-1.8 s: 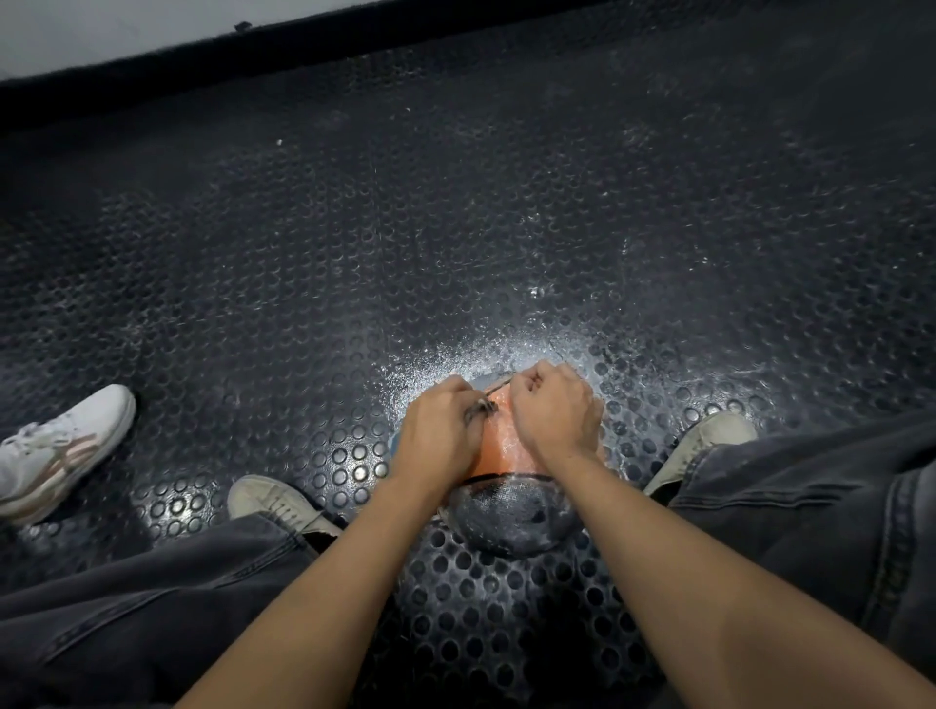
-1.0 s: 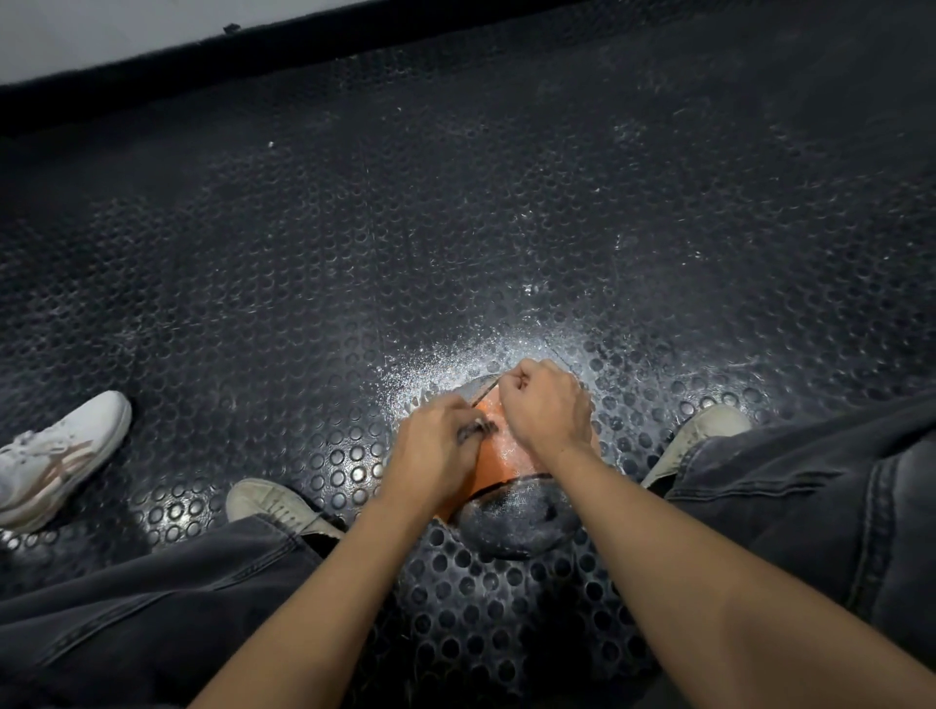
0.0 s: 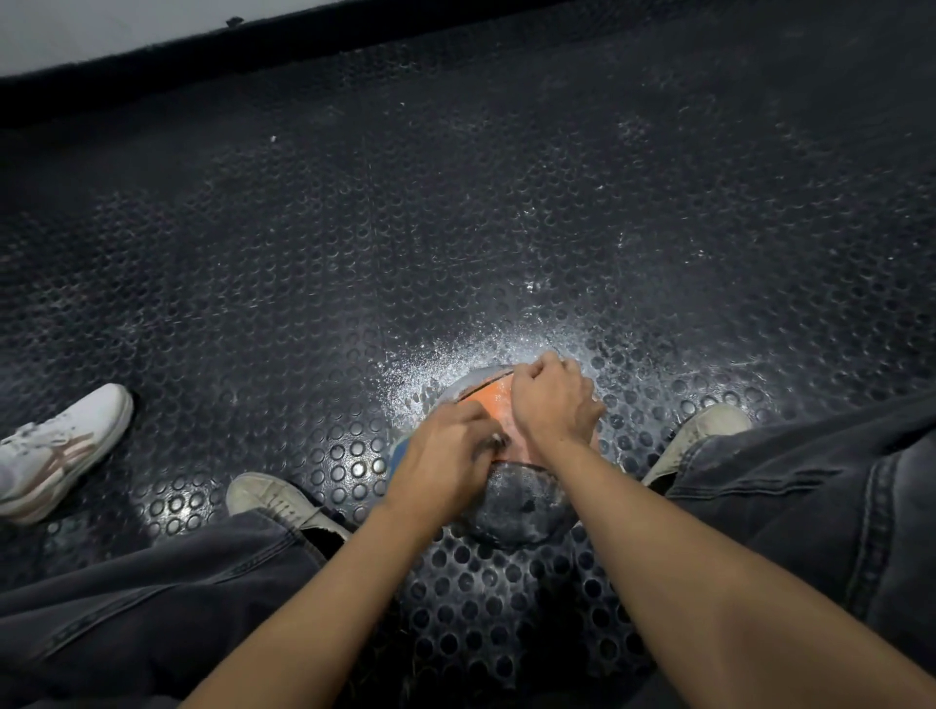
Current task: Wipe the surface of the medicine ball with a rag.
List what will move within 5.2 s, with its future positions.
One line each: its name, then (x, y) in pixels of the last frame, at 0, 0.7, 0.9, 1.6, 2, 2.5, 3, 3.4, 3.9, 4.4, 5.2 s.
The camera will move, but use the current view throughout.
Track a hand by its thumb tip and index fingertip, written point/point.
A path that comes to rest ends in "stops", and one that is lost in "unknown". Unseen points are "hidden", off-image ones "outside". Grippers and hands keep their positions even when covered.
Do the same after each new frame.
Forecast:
small blue-grey rag: (490, 441) (495, 449) (488, 434) (488, 448) (479, 407) (489, 450) (457, 409) (464, 433) (472, 453) (447, 440) (437, 428)
left hand: (494, 439)/(501, 438) (497, 454)/(505, 448) (487, 437)/(492, 431) (482, 450)/(493, 440) (478, 400)/(484, 400) (483, 451)/(497, 451) (462, 402)/(470, 402) (469, 430)/(473, 422) (481, 451)/(490, 444) (453, 435)/(456, 438) (443, 425)/(451, 425)
right hand: (533, 362)/(534, 374) (532, 365)/(532, 380) (531, 365)/(531, 378) (538, 367)/(541, 378) (530, 367)/(531, 381) (519, 369)/(524, 388) (533, 371)/(531, 388) (529, 379)/(531, 387) (521, 372)/(517, 391) (517, 372)/(510, 390) (537, 386)/(533, 390)

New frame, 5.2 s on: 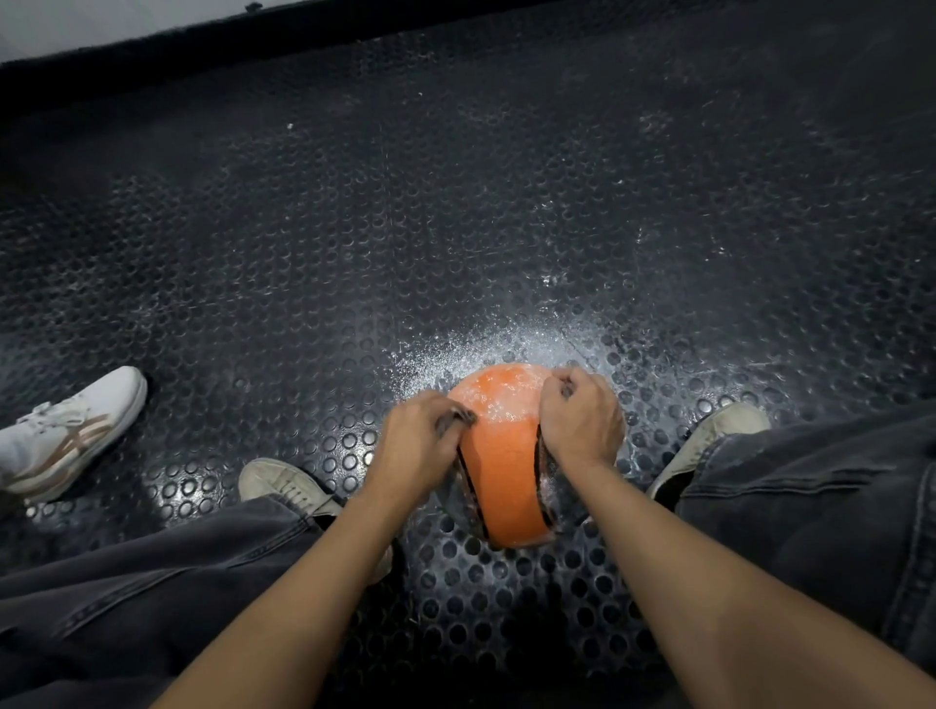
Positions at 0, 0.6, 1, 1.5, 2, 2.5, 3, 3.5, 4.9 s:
small blue-grey rag: (455, 418) (474, 418) (464, 412) (467, 410) (494, 438) (474, 418) (493, 421) (498, 432) (498, 421)
left hand: (461, 415)/(469, 416) (480, 416)/(487, 409) (473, 407)/(475, 406) (476, 407)/(484, 401) (499, 439)/(510, 434) (480, 414)/(488, 412) (495, 417)/(504, 417) (502, 431)/(508, 433) (505, 421)/(511, 424)
right hand: (556, 379)/(551, 383) (547, 373)/(539, 388) (543, 374)/(540, 389) (535, 368)/(531, 385) (540, 370)/(537, 388) (530, 368)/(520, 383) (541, 368)/(532, 392) (538, 369)/(528, 389) (534, 370)/(526, 387)

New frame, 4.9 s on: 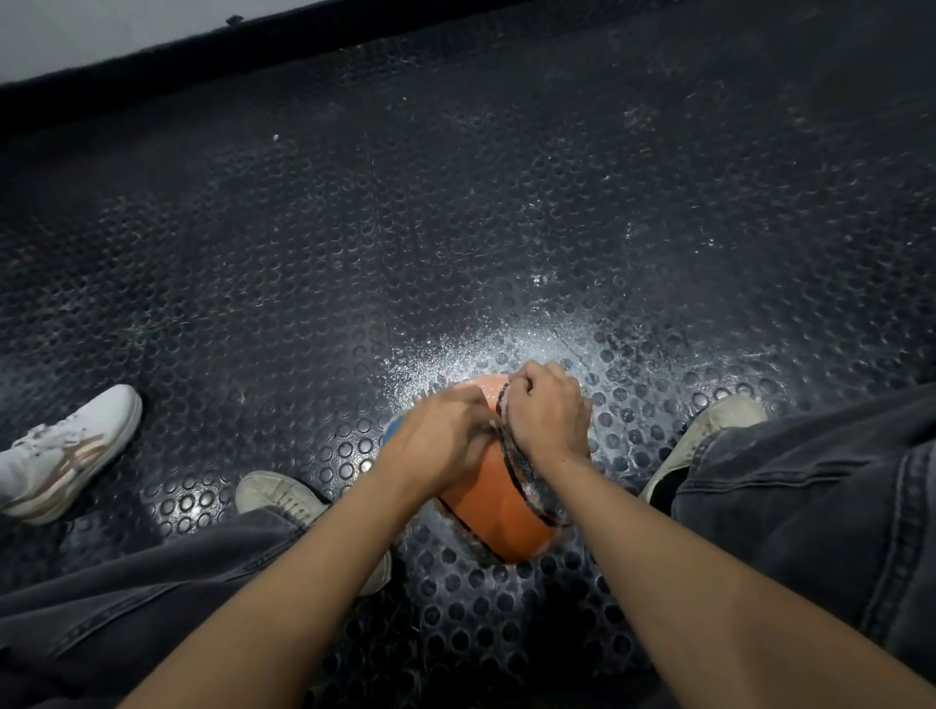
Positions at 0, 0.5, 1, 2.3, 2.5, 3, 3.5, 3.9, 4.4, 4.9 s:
orange and grey medicine ball: (500, 469) (505, 469) (508, 467) (516, 488) (519, 490) (516, 490) stops
small blue-grey rag: (487, 425) (495, 427) (461, 440) (455, 445) (470, 453) (454, 428) (464, 423) (473, 444) (470, 424) (486, 455)
left hand: (494, 426)/(501, 428) (497, 428)/(504, 431) (472, 439)/(477, 426) (470, 442)/(469, 447) (481, 446)/(486, 446) (464, 419)/(464, 430) (470, 418)/(477, 415) (487, 440)/(495, 432) (477, 418)/(483, 419) (495, 456)/(503, 450)
right hand: (523, 372)/(517, 389) (544, 377)/(537, 397) (513, 370)/(509, 385) (525, 395)/(524, 406) (530, 397)/(530, 411) (529, 398)/(523, 403) (527, 398)/(526, 409) (517, 394)/(519, 412) (517, 393)/(510, 407) (534, 385)/(524, 406)

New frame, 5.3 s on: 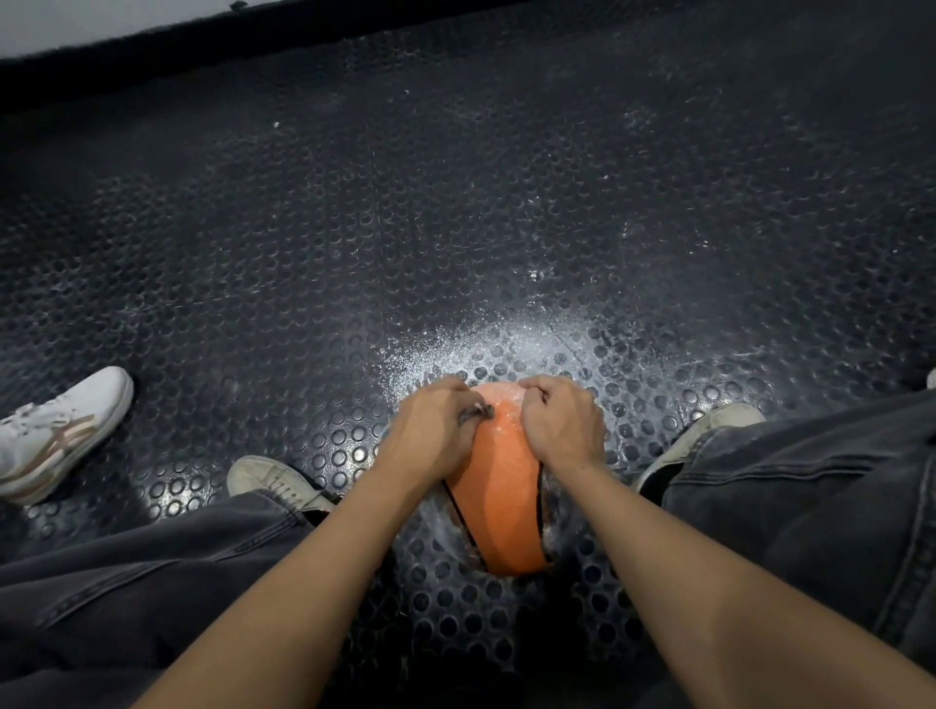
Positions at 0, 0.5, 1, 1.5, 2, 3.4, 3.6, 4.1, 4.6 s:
small blue-grey rag: (474, 414) (473, 437) (460, 440) (461, 419) (467, 464) (483, 426) (485, 426) (471, 422) (438, 436)
left hand: (483, 409)/(490, 407) (481, 434)/(486, 439) (468, 436)/(477, 431) (470, 414)/(476, 414) (481, 462)/(487, 464) (489, 428)/(491, 436) (491, 424)/(492, 433) (479, 422)/(487, 416) (451, 437)/(460, 427)
right hand: (532, 384)/(516, 377) (516, 378)/(504, 391) (521, 388)/(508, 390) (506, 390)/(492, 390) (509, 390)/(495, 396) (511, 387)/(499, 395) (517, 390)/(505, 400) (547, 387)/(536, 414) (529, 376)/(525, 401)

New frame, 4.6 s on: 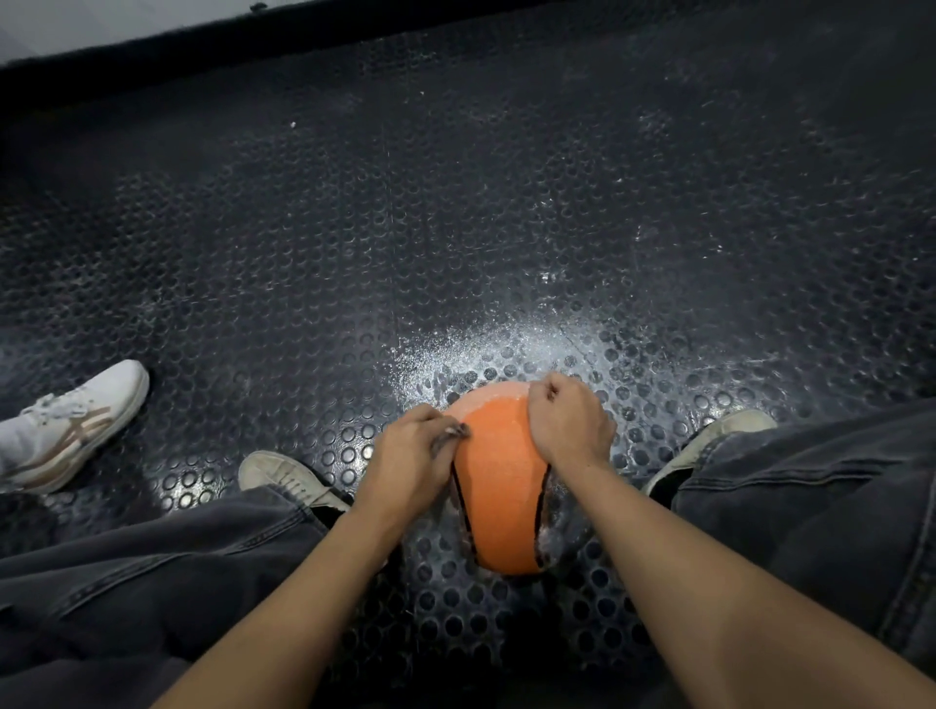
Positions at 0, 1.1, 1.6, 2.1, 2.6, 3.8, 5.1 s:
orange and grey medicine ball: (512, 477) (522, 491) (526, 492) (518, 492) (512, 490) (512, 488) (503, 490)
small blue-grey rag: (449, 436) (456, 420) (480, 445) (475, 426) (457, 414) (452, 418) (475, 416)
left hand: (462, 436)/(471, 426) (466, 413)/(468, 419) (489, 434)/(495, 431) (481, 415)/(484, 420) (461, 404)/(461, 420) (460, 410)/(465, 411) (478, 406)/(486, 413)
right hand: (541, 378)/(536, 402) (551, 390)/(546, 412) (555, 391)/(551, 410) (552, 391)/(549, 405) (544, 389)/(545, 402) (544, 393)/(546, 414) (535, 399)/(514, 399)

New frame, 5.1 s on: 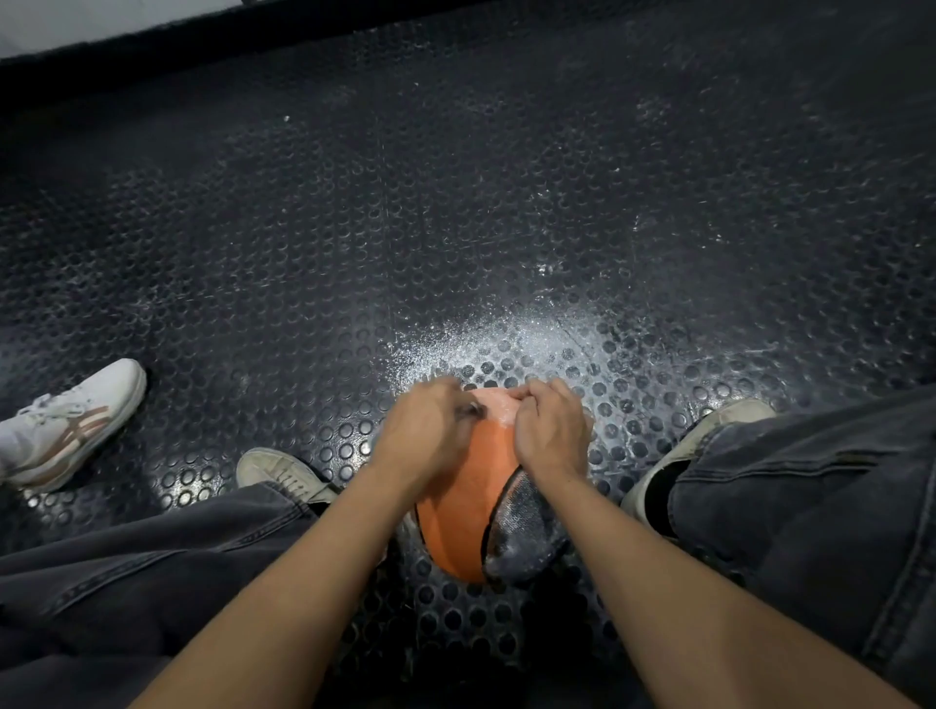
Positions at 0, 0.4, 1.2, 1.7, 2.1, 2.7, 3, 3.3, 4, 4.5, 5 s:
orange and grey medicine ball: (499, 484) (499, 485) (486, 496) (488, 493) (488, 498) (488, 501) (488, 501) (486, 499) (487, 498) (487, 495) (494, 495)
small blue-grey rag: (469, 411) (481, 431) (485, 426) (474, 423) (486, 424) (495, 415) (489, 415) (495, 406) (503, 403) (486, 410) (499, 444)
left hand: (472, 400)/(481, 408) (481, 417)/(491, 423) (490, 419)/(489, 431) (484, 426)/(479, 433) (493, 428)/(487, 434) (497, 415)/(489, 426) (500, 420)/(498, 424) (499, 414)/(502, 412) (506, 413)/(495, 416) (500, 420)/(494, 422) (507, 437)/(506, 442)
right hand: (530, 392)/(509, 393) (523, 388)/(501, 391) (510, 392)/(500, 414) (538, 403)/(520, 395) (524, 401)/(505, 395) (527, 405)/(506, 399) (524, 403)/(504, 398) (527, 407)/(505, 397) (534, 406)/(514, 396) (532, 402)/(511, 393) (514, 397)/(515, 415)

